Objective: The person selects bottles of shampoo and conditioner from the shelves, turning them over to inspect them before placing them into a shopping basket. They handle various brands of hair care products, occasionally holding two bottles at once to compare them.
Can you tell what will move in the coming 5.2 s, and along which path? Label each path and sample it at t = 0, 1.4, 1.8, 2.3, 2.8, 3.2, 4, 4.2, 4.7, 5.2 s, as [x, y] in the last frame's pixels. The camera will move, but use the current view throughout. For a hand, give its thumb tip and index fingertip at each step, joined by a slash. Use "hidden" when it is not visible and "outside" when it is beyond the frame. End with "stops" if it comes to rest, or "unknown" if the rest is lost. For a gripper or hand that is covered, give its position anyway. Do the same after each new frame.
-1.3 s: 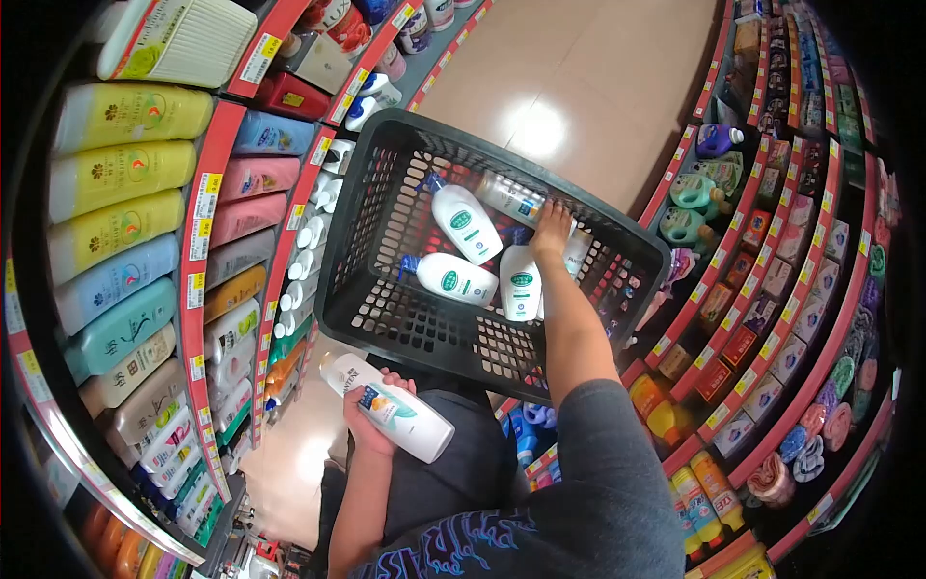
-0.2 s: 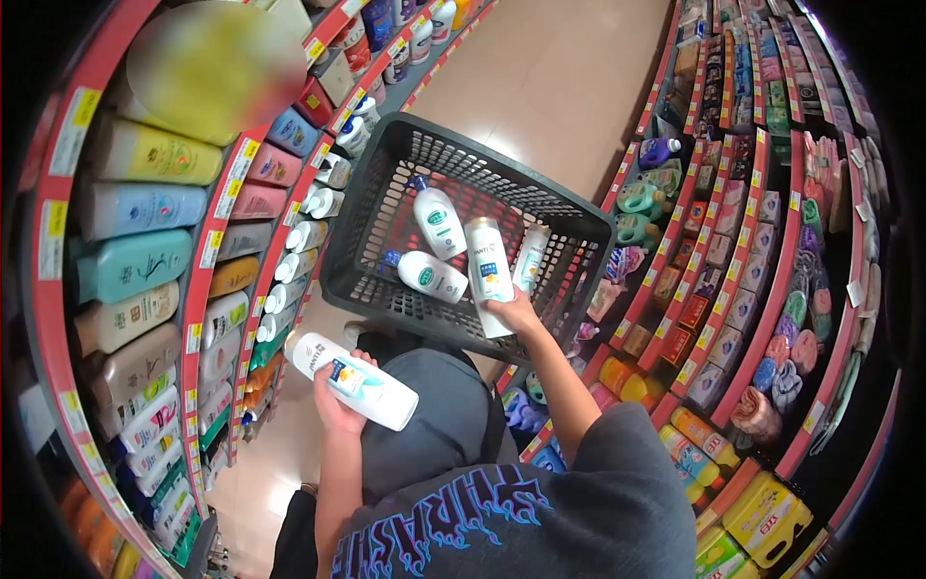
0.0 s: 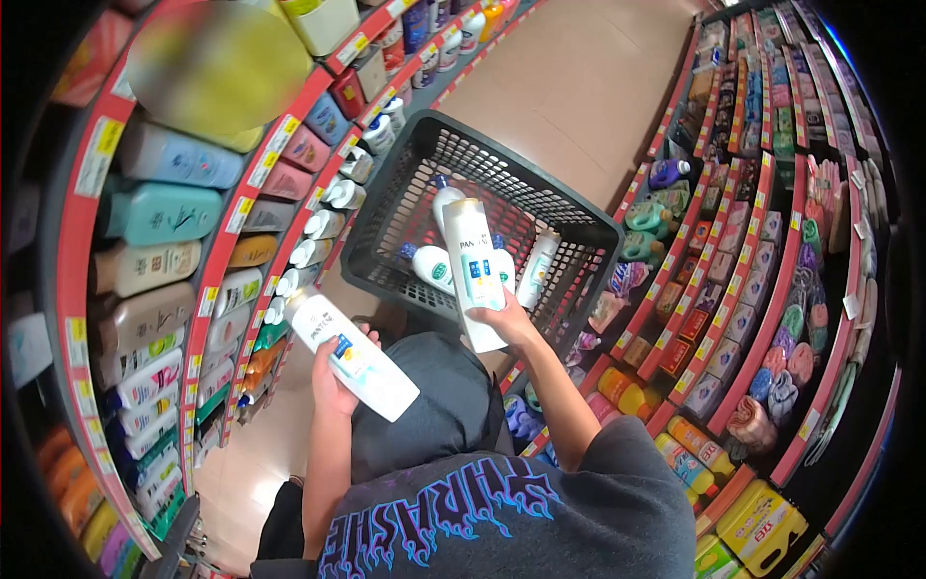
white Pantene bottle with blue label: [353, 356] [221, 485] [221, 481] [127, 508] [83, 510] hidden hidden hidden hidden hidden
white Pantene bottle with blue label: [475, 274] [218, 440] [228, 453] [167, 460] [118, 478] [80, 479] hidden hidden hidden hidden
left hand: [331, 339]/[352, 325] [198, 485]/[204, 466] [215, 492]/[224, 466] [124, 521]/[119, 490] unknown
right hand: [468, 312]/[474, 289] [238, 472]/[226, 429] [240, 474]/[231, 438] [163, 477]/[152, 440] [126, 508]/[99, 463] [99, 516]/[63, 469] unknown

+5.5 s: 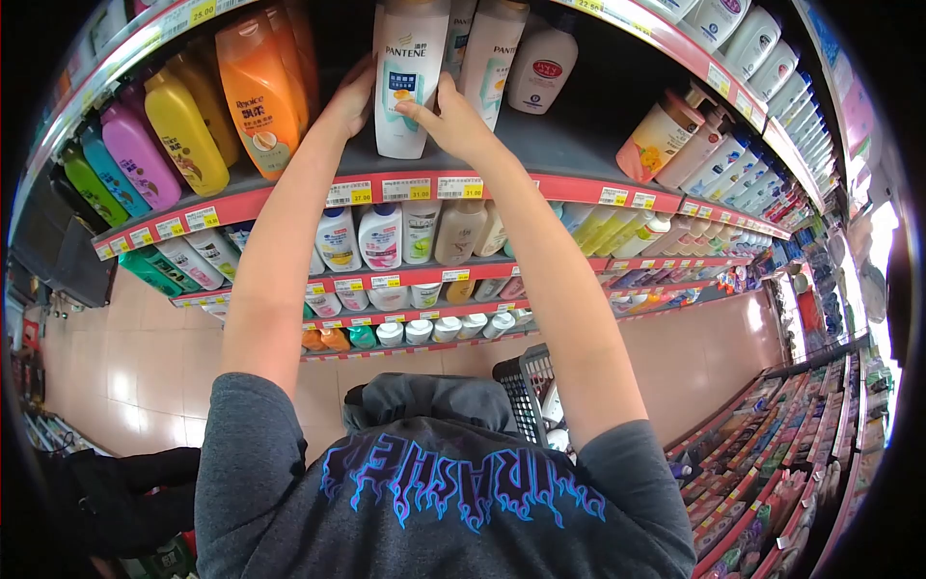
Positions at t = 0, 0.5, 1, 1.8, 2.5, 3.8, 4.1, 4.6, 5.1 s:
white Pantene bottle with teal label: hidden hidden hidden [572, 463] [572, 463] [581, 446] [587, 407] [560, 362] [531, 285]
left hand: [382, 56]/[393, 52] [373, 67]/[385, 67] [368, 77]/[373, 74] [471, 224]/[453, 193] [545, 414]/[543, 397] [549, 426]/[545, 415] [584, 391]/[579, 394] [552, 331]/[555, 337] [501, 285]/[504, 276]
right hand: [397, 108]/[427, 91] [399, 106]/[426, 88] [401, 110]/[431, 91] [591, 469]/[600, 466] [557, 453]/[570, 456] [577, 443]/[579, 448] [581, 420]/[594, 406] [573, 376]/[575, 350] [532, 313]/[545, 262]

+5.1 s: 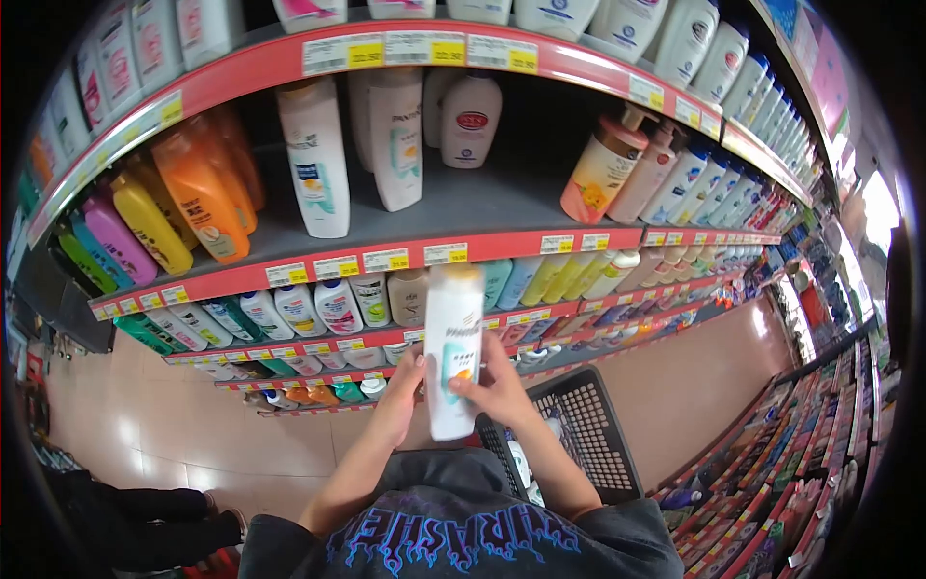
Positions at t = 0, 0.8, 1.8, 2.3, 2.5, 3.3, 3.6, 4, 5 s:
white Pantene bottle with teal label: [454, 353] [422, 188] [486, 159] [410, 152] [413, 152] [418, 154] [418, 154] [418, 154] [410, 150]
left hand: [419, 357]/[431, 344] [377, 273]/[372, 226] [419, 345]/[404, 310] [430, 370]/[424, 345] [438, 378]/[435, 352] [410, 377]/[405, 354] [412, 376]/[407, 354] [414, 375]/[411, 353] [381, 386]/[381, 375]
right hand: [450, 382]/[467, 328] [409, 221]/[440, 174] [459, 156]/[541, 142] [380, 148]/[427, 117] [385, 153]/[426, 130] [407, 158]/[406, 147] [411, 161]/[414, 143] [406, 161]/[406, 149] [389, 164]/[406, 143]

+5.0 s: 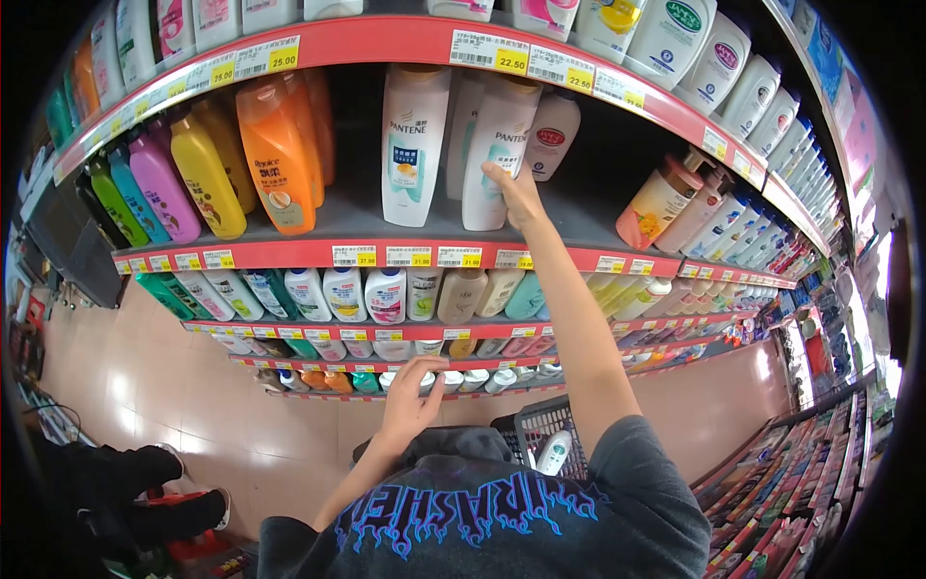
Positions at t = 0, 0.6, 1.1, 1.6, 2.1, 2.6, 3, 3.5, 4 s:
white Pantene bottle with teal label: [498, 155] [472, 152] [467, 156] stops
white pump bottle with blue top and green label: hidden hidden hidden [568, 496] [547, 500] [547, 498] [574, 494] [539, 467] [499, 470]
left hand: [442, 379]/[444, 368] [452, 386]/[455, 378] [479, 411]/[483, 401] [510, 444]/[517, 430] [532, 474]/[537, 459] [530, 479]/[533, 467] [555, 484]/[558, 469] [535, 473]/[528, 459] [495, 463]/[481, 459]
right hand: [482, 165]/[493, 147] [457, 170]/[495, 137] [526, 348]/[559, 313] [547, 514]/[558, 509] [536, 506]/[550, 510] [536, 501]/[552, 507] [568, 500]/[579, 501] [577, 462]/[574, 468] [547, 448]/[567, 447]

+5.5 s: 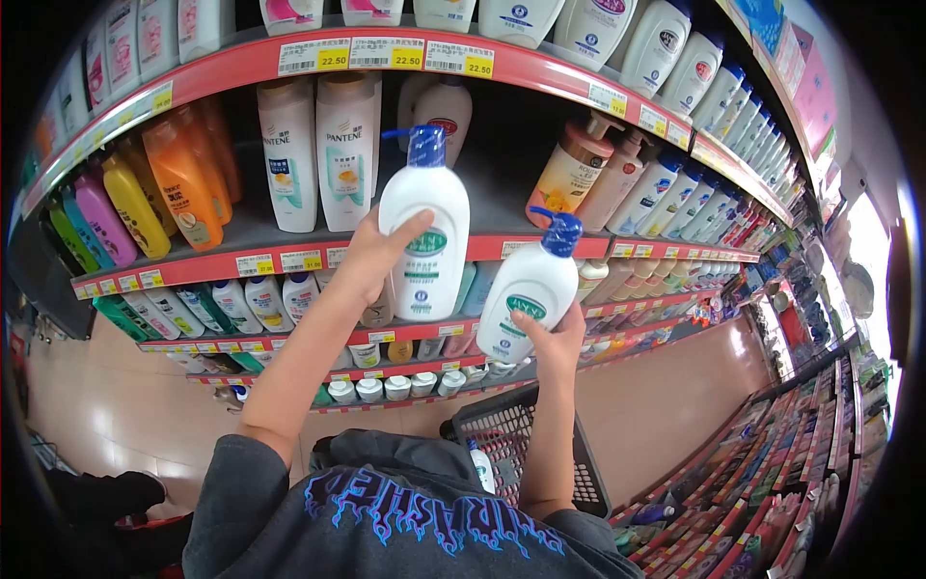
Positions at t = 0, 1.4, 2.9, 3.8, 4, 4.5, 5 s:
white pump bottle with blue top and green label: [424, 234] [432, 123] hidden hidden hidden hidden hidden
white pump bottle with blue top and green label: [527, 297] [454, 164] hidden [449, 170] stops
white pump bottle with blue top and green label: [482, 466] [482, 466] [478, 466] [533, 413] [544, 380] [559, 212] [515, 175]
left hand: [430, 214]/[418, 205] [396, 153]/[393, 152] [478, 458]/[481, 440] [509, 436]/[504, 431] [487, 406]/[493, 406] [354, 374]/[369, 370] [310, 368]/[326, 363]
right hand: [518, 312]/[541, 284] [448, 175]/[473, 146] [478, 474]/[494, 468] [537, 429]/[540, 417] [550, 398]/[550, 377] [530, 230]/[571, 201] [505, 181]/[525, 160]

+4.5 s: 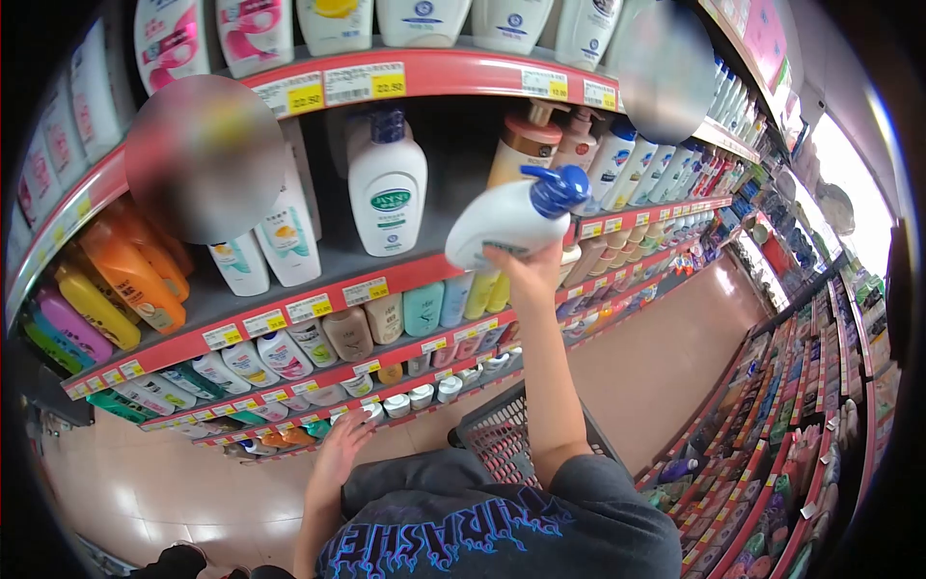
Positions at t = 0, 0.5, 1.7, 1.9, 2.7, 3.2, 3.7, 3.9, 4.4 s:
white pump bottle with blue top and green label: [512, 221] [451, 187] [457, 197] stops
black plastic shopping basket: [528, 441] [528, 441] [528, 452] [534, 458] [542, 458] [563, 453] [558, 453] [558, 452] [562, 445]
left hand: [345, 419]/[359, 411] [302, 422]/[316, 412] [278, 452]/[284, 439] [275, 445]/[285, 436] [373, 419]/[378, 416] [445, 429]/[450, 426] [469, 464]/[470, 457] [448, 467]/[446, 457] [391, 469]/[389, 458]
right hand: [484, 248]/[524, 204] [450, 195]/[468, 165] [475, 490]/[497, 466] [483, 493]/[506, 476] [504, 496]/[513, 489] [527, 493]/[534, 487] [520, 497]/[522, 486] [516, 497]/[518, 482] [529, 483]/[526, 467]

